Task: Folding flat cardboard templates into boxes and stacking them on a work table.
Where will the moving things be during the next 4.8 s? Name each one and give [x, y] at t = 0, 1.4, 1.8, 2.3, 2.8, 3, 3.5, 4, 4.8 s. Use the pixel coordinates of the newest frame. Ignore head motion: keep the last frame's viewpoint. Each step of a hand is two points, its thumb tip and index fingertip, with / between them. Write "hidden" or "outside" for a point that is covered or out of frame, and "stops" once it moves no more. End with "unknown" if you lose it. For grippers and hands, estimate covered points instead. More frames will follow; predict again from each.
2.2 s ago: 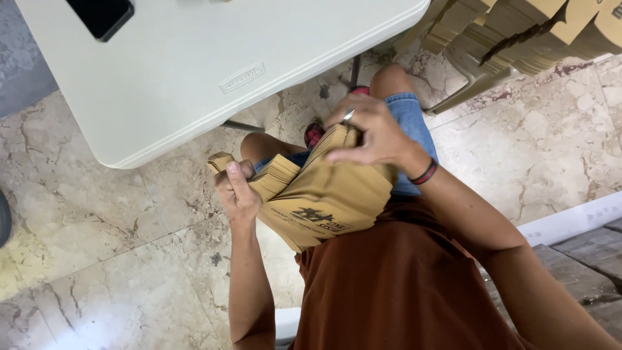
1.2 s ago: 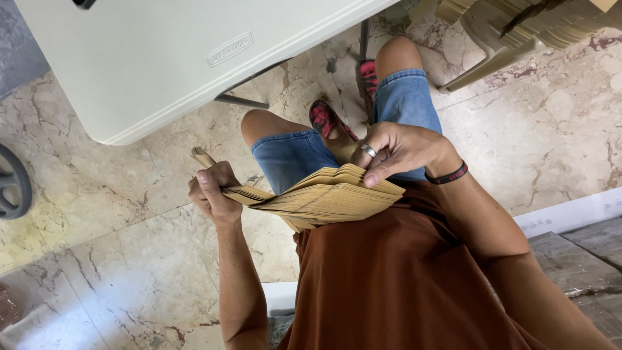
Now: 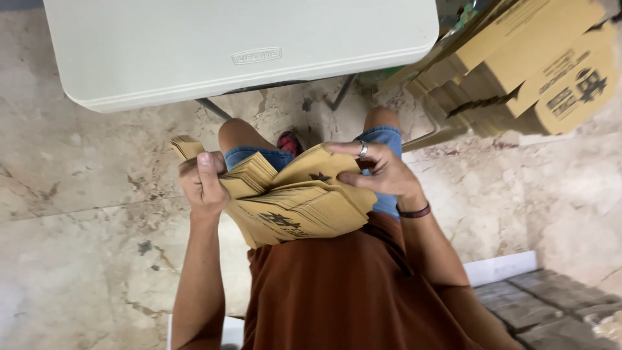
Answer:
stack of flat printed cardboard templates: [292, 199] [291, 173] [296, 189] [291, 199] [292, 195] [295, 194] [294, 197] [297, 196] [293, 191]
left hand: [203, 153]/[224, 182] [200, 117]/[217, 154] [190, 144]/[217, 179] [176, 166]/[206, 198] [187, 157]/[213, 189] [188, 155]/[214, 188] [186, 161]/[213, 193] [191, 158]/[217, 190] [203, 151]/[216, 184]
right hand: [341, 180]/[329, 153] [334, 167]/[328, 140] [341, 191]/[331, 169] [339, 203]/[321, 181] [342, 176]/[327, 160] [344, 203]/[324, 179] [344, 211]/[327, 183] [340, 188]/[327, 154] [339, 167]/[319, 161]

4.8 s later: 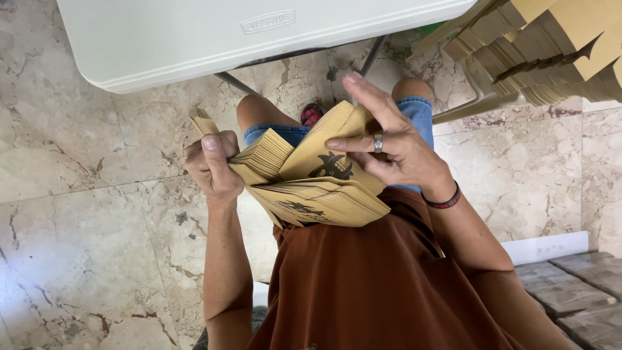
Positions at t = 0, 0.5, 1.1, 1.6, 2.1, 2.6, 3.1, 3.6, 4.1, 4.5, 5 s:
stack of flat printed cardboard templates: [306, 177] [305, 177] [302, 178] [304, 179] [304, 179] [302, 176] [300, 176] [300, 178] [301, 179] [289, 171] [316, 155]
left hand: [210, 138]/[228, 171] [206, 145]/[223, 176] [209, 144]/[223, 177] [210, 143]/[224, 177] [211, 144]/[225, 175] [216, 143]/[226, 175] [212, 139]/[222, 172] [214, 146]/[224, 178] [216, 147]/[224, 179] [243, 134]/[258, 151] [277, 143]/[276, 108]
right hand: [357, 148]/[333, 145] [356, 201]/[331, 150] [344, 154]/[331, 150] [349, 215]/[320, 158] [351, 207]/[322, 156] [346, 160]/[319, 158] [343, 223]/[312, 156] [345, 211]/[317, 160] [347, 205]/[319, 160] [353, 190]/[341, 171] [337, 236]/[316, 233]

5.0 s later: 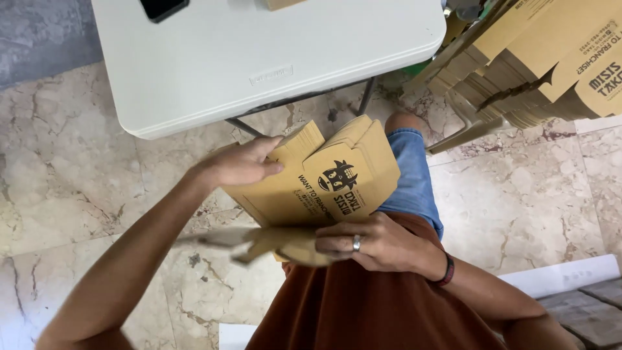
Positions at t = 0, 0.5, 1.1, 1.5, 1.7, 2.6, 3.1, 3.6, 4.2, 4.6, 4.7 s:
stack of flat printed cardboard templates: [316, 180] [275, 198] [323, 192] [330, 192] [336, 196] [344, 208] [345, 158] [353, 156] outside outside outside
thin bunch of flat cardboard templates: [282, 245] [422, 140] [621, 15] outside stops
left hand: [280, 170]/[279, 143] [274, 175]/[280, 158] [303, 178]/[294, 146] [314, 179]/[314, 153] [316, 185]/[333, 157] [315, 209]/[310, 188] [253, 222]/[242, 171] [311, 194]/[297, 180] outside outside outside
right hand: [336, 248]/[317, 246] [512, 155]/[523, 136] outside outside [549, 53]/[566, 36] [325, 191]/[325, 172] [413, 149]/[408, 144] [408, 168]/[411, 166] outside outside outside

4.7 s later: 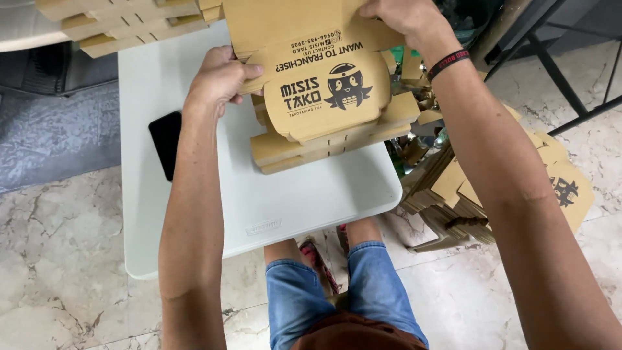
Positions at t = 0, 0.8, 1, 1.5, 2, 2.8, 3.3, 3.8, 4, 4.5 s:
stack of flat printed cardboard templates: [316, 53] [318, 78] [319, 77] [321, 76] [307, 71] stops
stack of flat printed cardboard templates: hidden hidden hidden hidden hidden [516, 180] [517, 176] [521, 178] [526, 175] [533, 178]
left hand: [260, 71]/[258, 58] [260, 117]/[264, 101] [250, 110]/[260, 101] [259, 118]/[257, 94] [241, 121]/[232, 103] [466, 180]/[453, 161] [467, 190]/[450, 166] [469, 188]/[449, 161] [472, 186]/[451, 158] [471, 192]/[455, 164]
right hand: [360, 12]/outside [393, 82]/[386, 50] [404, 77]/[391, 52] [411, 72]/[395, 51] [466, 81]/[463, 76] [564, 206]/[571, 222] [552, 206]/[578, 218] [569, 196]/[587, 217] [580, 183]/[564, 194] [580, 187]/[570, 190]

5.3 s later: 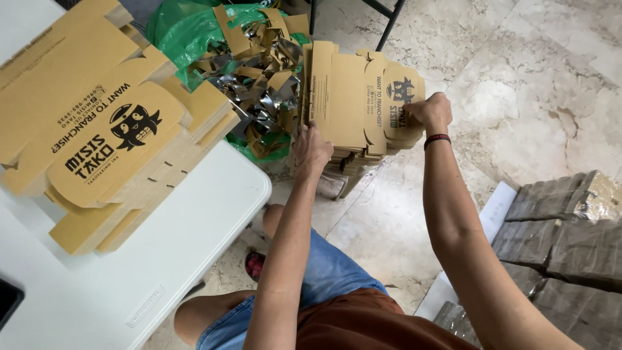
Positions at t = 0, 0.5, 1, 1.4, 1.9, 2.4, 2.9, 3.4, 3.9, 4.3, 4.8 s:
stack of flat printed cardboard templates: [362, 102] [363, 101] [364, 100] [367, 99] [371, 85] [295, 129] [96, 259] [131, 206] [97, 236] [92, 242] [111, 269]
left hand: [330, 141]/[310, 121] [331, 142]/[310, 122] [331, 141]/[311, 122] [332, 141]/[311, 121] [328, 138]/[308, 117] [212, 206]/[101, 200] [87, 302]/[71, 291] [115, 275]/[87, 276] [116, 274]/[88, 274] [107, 280]/[87, 272] [101, 301]/[81, 287]
right hand: [403, 109]/[425, 108] [405, 105]/[421, 106] [408, 104]/[417, 106] [407, 102]/[422, 99] [413, 78]/[410, 71] [372, 85]/[329, 66] [9, 300]/outside [234, 98]/[186, 127] [94, 207]/[107, 115] outside outside/[29, 305]

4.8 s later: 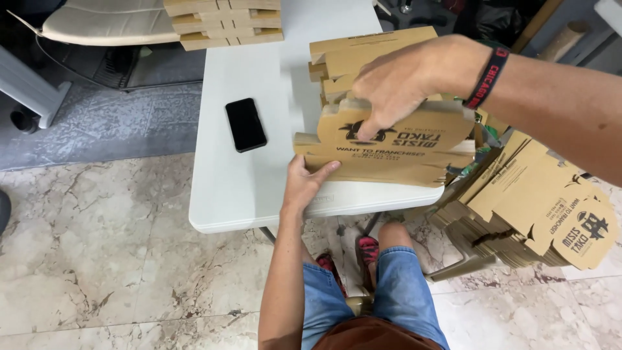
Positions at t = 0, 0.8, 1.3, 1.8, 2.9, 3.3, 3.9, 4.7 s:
stack of flat printed cardboard templates: [384, 144] [361, 266] [344, 303] [342, 312] [331, 306] [340, 299] [339, 300] [339, 311]
left hand: [337, 163]/[325, 152] [327, 271]/[321, 268] [294, 289]/[299, 270] [277, 289]/[265, 275] [303, 266]/[315, 266] [320, 246]/[341, 248] [319, 281]/[336, 244] [296, 255]/[288, 285]
right hand: [359, 142]/[379, 121] [403, 260]/[422, 267] [373, 241]/[373, 248] [350, 268]/[377, 272] [327, 288]/[355, 282] [325, 284]/[350, 279] [326, 282]/[351, 277] [397, 256]/[382, 249]

